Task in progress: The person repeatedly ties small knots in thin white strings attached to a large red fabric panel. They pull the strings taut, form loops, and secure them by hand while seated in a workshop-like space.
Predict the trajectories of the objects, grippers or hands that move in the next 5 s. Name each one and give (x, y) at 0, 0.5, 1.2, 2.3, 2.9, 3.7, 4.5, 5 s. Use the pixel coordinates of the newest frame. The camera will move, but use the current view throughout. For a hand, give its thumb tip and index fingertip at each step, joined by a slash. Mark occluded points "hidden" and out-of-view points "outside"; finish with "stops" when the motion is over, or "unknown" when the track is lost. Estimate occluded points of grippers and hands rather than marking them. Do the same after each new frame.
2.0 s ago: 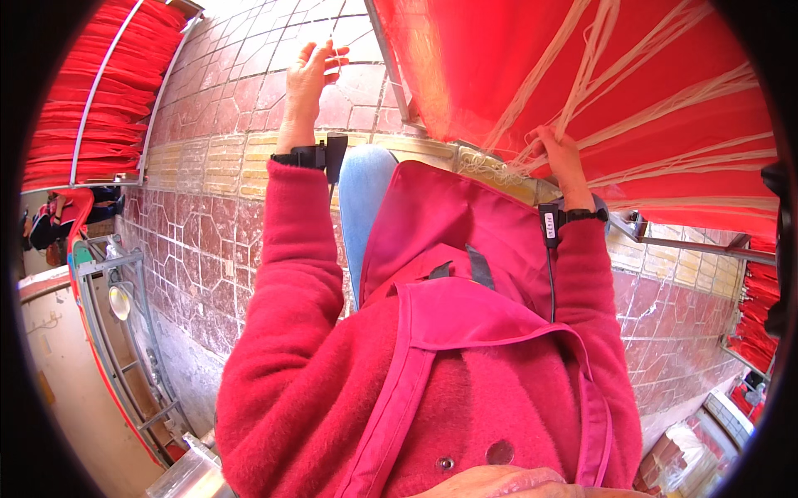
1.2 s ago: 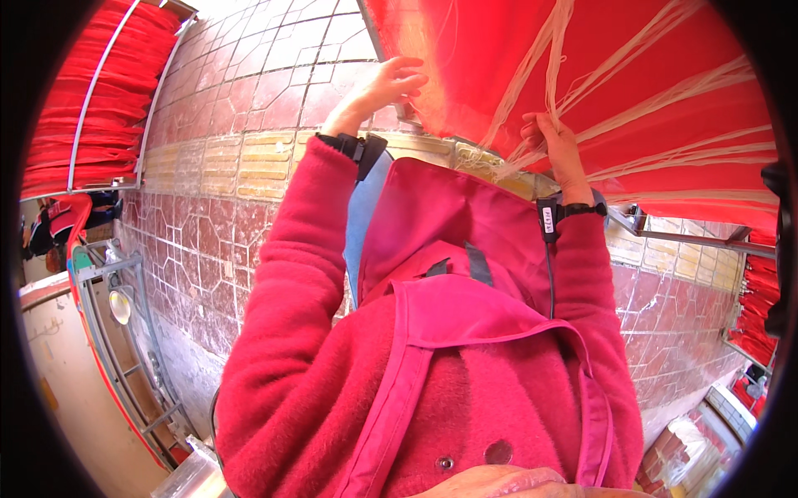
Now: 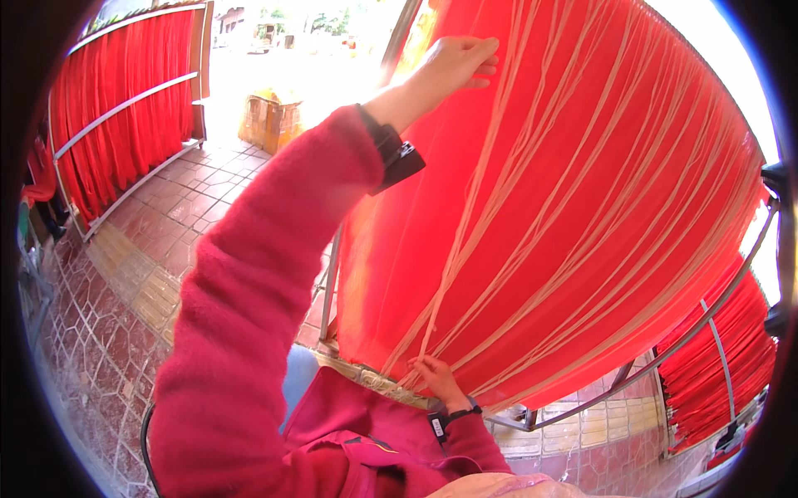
bundle of white strings: (459, 237) (468, 205) (435, 225) (493, 221) (429, 286) (433, 310) (421, 291) (446, 255)
left hand: (494, 43)/(494, 51) (506, 13)/(506, 23) (477, 65)/(482, 76) (365, 128)/(387, 125) (401, 271)/(409, 270) (375, 295)/(384, 296) (426, 248)/(437, 242) (444, 152)/(456, 151)
right hand: (416, 363)/(411, 363) (413, 365)/(406, 364) (440, 329)/(443, 316) (493, 195)/(480, 196) (422, 277)/(415, 275) (423, 314)/(417, 311) (412, 320)/(399, 318) (414, 319)/(401, 320)

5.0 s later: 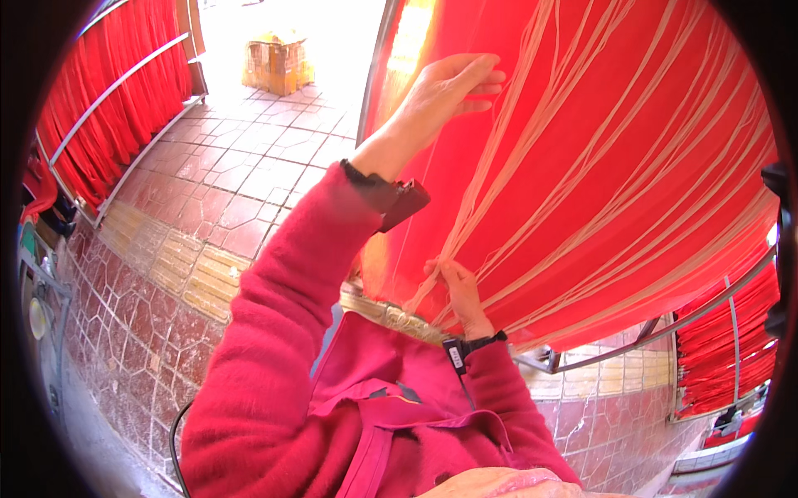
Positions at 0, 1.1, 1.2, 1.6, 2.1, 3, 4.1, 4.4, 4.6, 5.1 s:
bundle of white strings: (476, 187) (504, 173) (496, 195) (461, 235) (505, 254) (495, 271) (521, 270) (497, 267) (509, 271) (507, 279)
thin white string strand: hidden (469, 128) (468, 154) (450, 197) (381, 252) (354, 273) (302, 251) (334, 262) (311, 255) (275, 242)
left hand: (484, 64)/(496, 66) outside/(487, 1) (463, 27)/(484, 35) (454, 229)/(463, 234) (374, 239)/(386, 246) (335, 240)/(344, 240) (249, 218)/(257, 218) (290, 216)/(299, 216) (261, 202)/(270, 200) (206, 194)/(211, 199)
right hand: (444, 262)/(430, 263) (469, 264)/(458, 259) (467, 264)/(456, 258) (452, 259)/(438, 252) (491, 258)/(484, 258) (494, 276)/(487, 273) (530, 275)/(525, 271) (502, 270)/(496, 265) (503, 274)/(498, 268) (504, 285)/(500, 280)

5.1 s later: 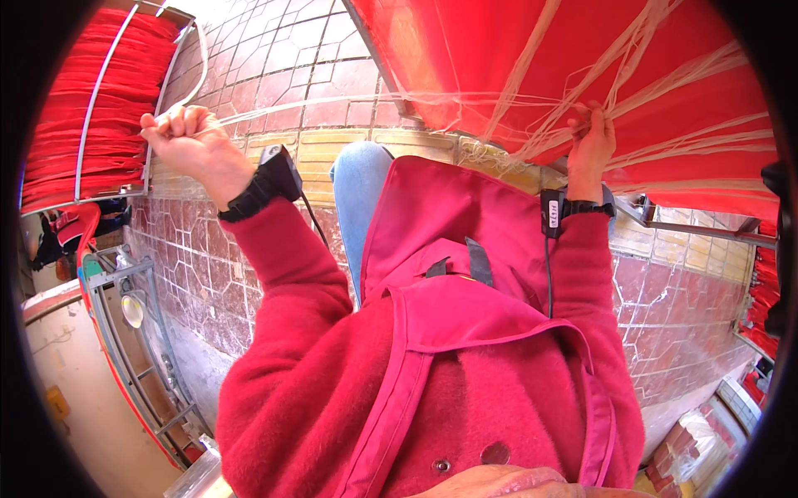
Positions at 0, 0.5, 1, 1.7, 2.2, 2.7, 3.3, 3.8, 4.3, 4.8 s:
bundle of white strings: (608, 102) (588, 100) outside hidden hidden hidden hidden hidden hidden hidden
thin white string strand: (256, 113) (198, 58) outside outside hidden hidden hidden hidden (179, 24) (332, 59)
left hand: (147, 122)/(154, 121) (135, 77)/(138, 83) (272, 59)/(305, 55) (393, 346)/(403, 352) (360, 85)/(362, 79) unknown
right hand: (600, 110)/(593, 102) (574, 103)/(565, 100) (530, 103)/(526, 99) outside unknown

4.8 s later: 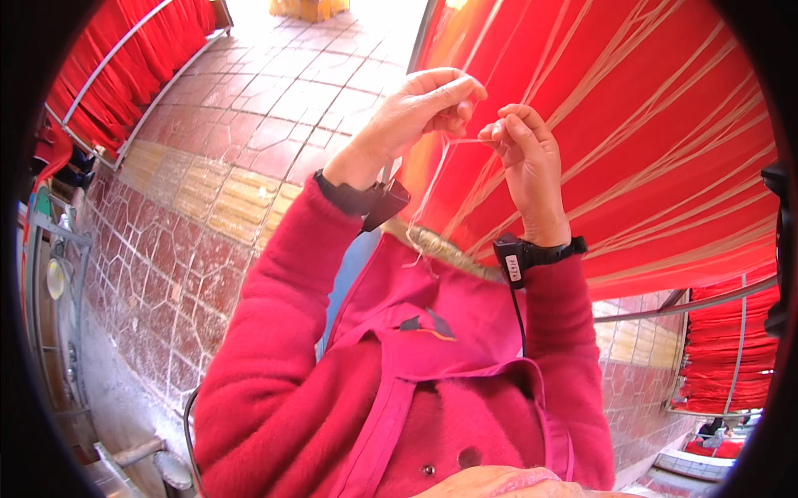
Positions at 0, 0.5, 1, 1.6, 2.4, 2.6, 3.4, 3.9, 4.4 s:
thin white string strand: (449, 141) (463, 155) (451, 149) (485, 153) (335, 140) (387, 147) (453, 170) (452, 167) (445, 152)
left hand: (462, 79)/(481, 93) (429, 125)/(442, 122) (446, 147)/(456, 140) (467, 164)/(479, 149) (282, 92)/(289, 83) (368, 104)/(378, 101) (460, 177)/(462, 175) (455, 158)/(449, 144) (425, 130)/(430, 132)
right hand: (513, 116)/(504, 108) (538, 148)/(527, 144) (509, 166)/(503, 159) (480, 168)/(484, 165) (617, 226)/(617, 225) (573, 215)/(575, 213) (459, 187)/(450, 184) (458, 183)/(449, 175) (494, 152)/(478, 144)

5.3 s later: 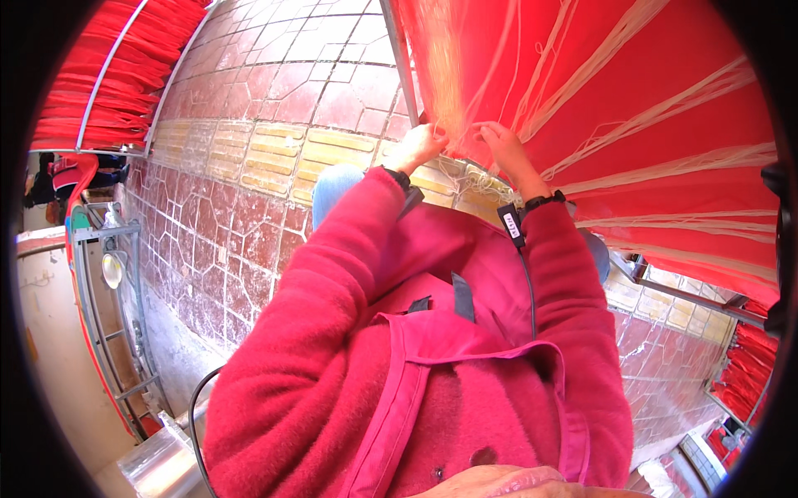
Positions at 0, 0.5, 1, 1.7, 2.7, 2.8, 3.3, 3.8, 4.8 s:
thin white string strand: (468, 118) (463, 99) (467, 110) (466, 121) (490, 30) (490, 30) hidden hidden hidden
left hand: (445, 138)/(439, 137) (444, 141)/(436, 141) (438, 145)/(434, 147) (456, 170)/(451, 171) (471, 141)/(465, 147) (489, 102)/(486, 105) unknown
right hand: (483, 127)/(474, 126) (483, 127)/(479, 124) (485, 126)/(480, 124) (455, 146)/(452, 142) (509, 91)/(499, 82) (556, 60)/(544, 47) unknown

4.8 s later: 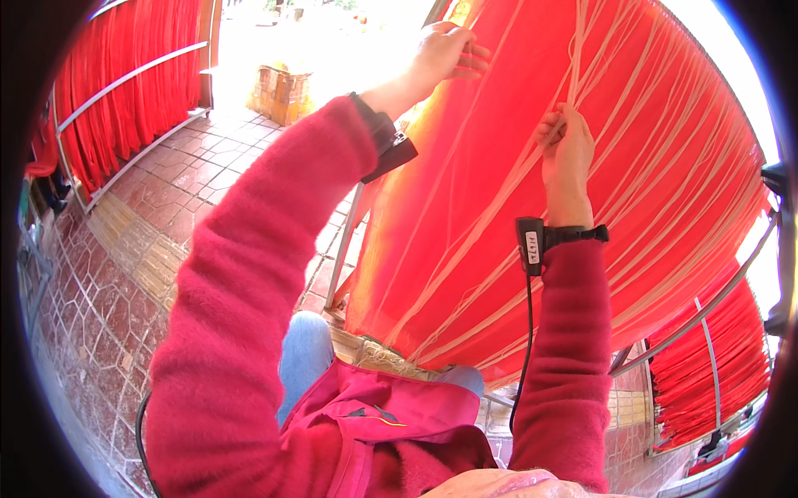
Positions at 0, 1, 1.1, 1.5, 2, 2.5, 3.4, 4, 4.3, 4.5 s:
bundle of white strings: (559, 131) (445, 265) (442, 275) (468, 286) (486, 276) (463, 269) (462, 247) (480, 227) stops
left hand: (472, 33)/(476, 39) (401, 262)/(400, 264) (389, 270)/(386, 272) (344, 239)/(348, 247) (321, 202)/(330, 206) (366, 261)/(366, 265) (460, 241)/(457, 237) (468, 249)/(468, 241) (459, 237)/(460, 231) (452, 235)/(454, 231)
right hand: (566, 105)/(556, 105) (445, 252)/(440, 251) (439, 265)/(435, 265) (459, 286)/(453, 288) (478, 275)/(468, 276) (461, 278)/(449, 278) (440, 308)/(437, 306) (480, 232)/(474, 225) (482, 223)/(473, 221) (481, 225)/(472, 224)

